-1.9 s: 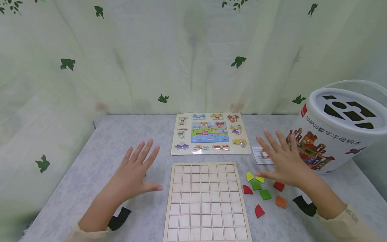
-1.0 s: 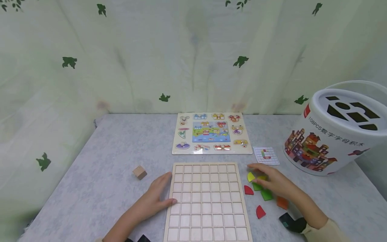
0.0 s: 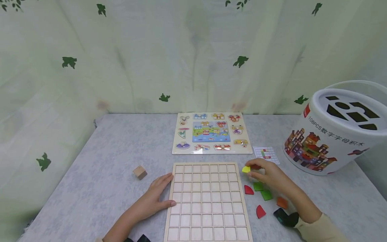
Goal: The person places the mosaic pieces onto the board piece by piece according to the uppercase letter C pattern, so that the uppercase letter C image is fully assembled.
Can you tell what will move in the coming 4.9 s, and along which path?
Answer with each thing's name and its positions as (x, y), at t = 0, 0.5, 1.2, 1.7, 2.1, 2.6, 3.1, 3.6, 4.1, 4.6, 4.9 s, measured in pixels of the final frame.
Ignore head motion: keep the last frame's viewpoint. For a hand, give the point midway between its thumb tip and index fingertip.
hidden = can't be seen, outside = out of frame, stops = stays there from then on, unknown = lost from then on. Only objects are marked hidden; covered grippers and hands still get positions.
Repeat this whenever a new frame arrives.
yellow quarter-circle tile: (246, 169) (211, 164) (200, 176) stops
red square tile: (280, 186) (280, 186) (280, 186) (280, 186) (280, 186) (280, 186) (280, 186) (280, 186) (280, 186) (279, 182) (274, 179)
right hand: (239, 170) (205, 166) (193, 177) (194, 176) (192, 177) (195, 172) (228, 170) (260, 175) (269, 182) (270, 184) (265, 179)

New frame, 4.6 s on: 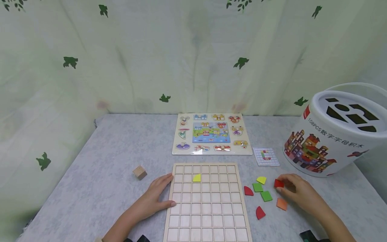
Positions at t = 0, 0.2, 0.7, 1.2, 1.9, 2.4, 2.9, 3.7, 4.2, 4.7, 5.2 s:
red square tile: (279, 184) (274, 180) (243, 164) (211, 165) (208, 177) stops
right hand: (269, 185) (265, 180) (235, 165) (204, 166) (200, 178) (200, 178) (201, 176) (243, 172) (255, 179) stops

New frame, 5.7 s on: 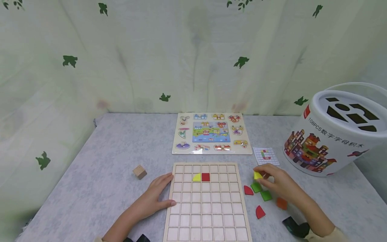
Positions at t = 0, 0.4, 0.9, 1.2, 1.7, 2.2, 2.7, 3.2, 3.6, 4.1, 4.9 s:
yellow quarter-circle tile: (258, 175) (234, 168) (217, 171) (217, 175) (216, 177) stops
green square tile: (256, 188) (256, 188) (256, 188) (256, 188) (256, 188) (256, 188) (256, 188) (256, 188) (256, 188) (256, 185) (243, 173)
right hand: (248, 176) (226, 169) (210, 171) (209, 175) (209, 177) (207, 178) (209, 176) (233, 171) (246, 183) (246, 185) (236, 173)

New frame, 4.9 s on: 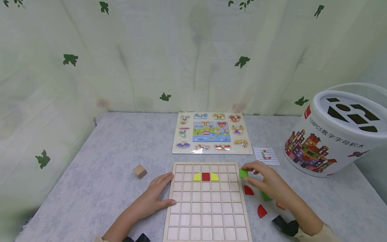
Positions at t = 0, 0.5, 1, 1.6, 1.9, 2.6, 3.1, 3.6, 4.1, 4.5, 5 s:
green square tile: (244, 173) (217, 167) (202, 182) (200, 186) (198, 186) stops
green square tile: (266, 197) (266, 197) (266, 197) (266, 197) (266, 197) (266, 197) (266, 197) (266, 197) (267, 195) (263, 189) (241, 175)
right hand: (236, 173) (210, 169) (196, 183) (195, 186) (192, 186) (194, 185) (220, 178) (249, 186) (258, 197) (254, 189) (234, 177)

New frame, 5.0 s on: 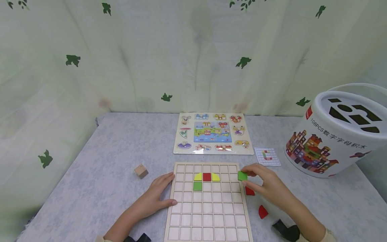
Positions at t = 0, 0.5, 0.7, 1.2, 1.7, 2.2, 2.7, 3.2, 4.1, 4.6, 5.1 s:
green square tile: (242, 175) (211, 173) (205, 184) (202, 195) (199, 196) stops
right hand: (235, 177) (204, 176) (198, 184) (195, 197) (194, 196) (192, 198) (200, 190) (235, 186) (244, 193) (244, 195) (240, 192)

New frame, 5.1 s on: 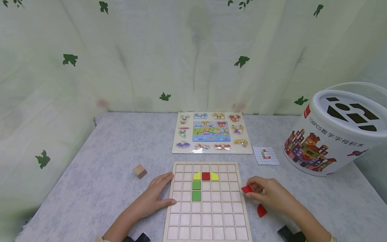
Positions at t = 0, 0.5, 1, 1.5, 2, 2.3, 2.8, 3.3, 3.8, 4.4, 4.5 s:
red quarter-circle tile: (247, 190) (223, 201) (202, 208) (198, 207) stops
right hand: (239, 191) (215, 202) (195, 210) (191, 210) (192, 207) (192, 208) (210, 202) (253, 197) (272, 201) stops

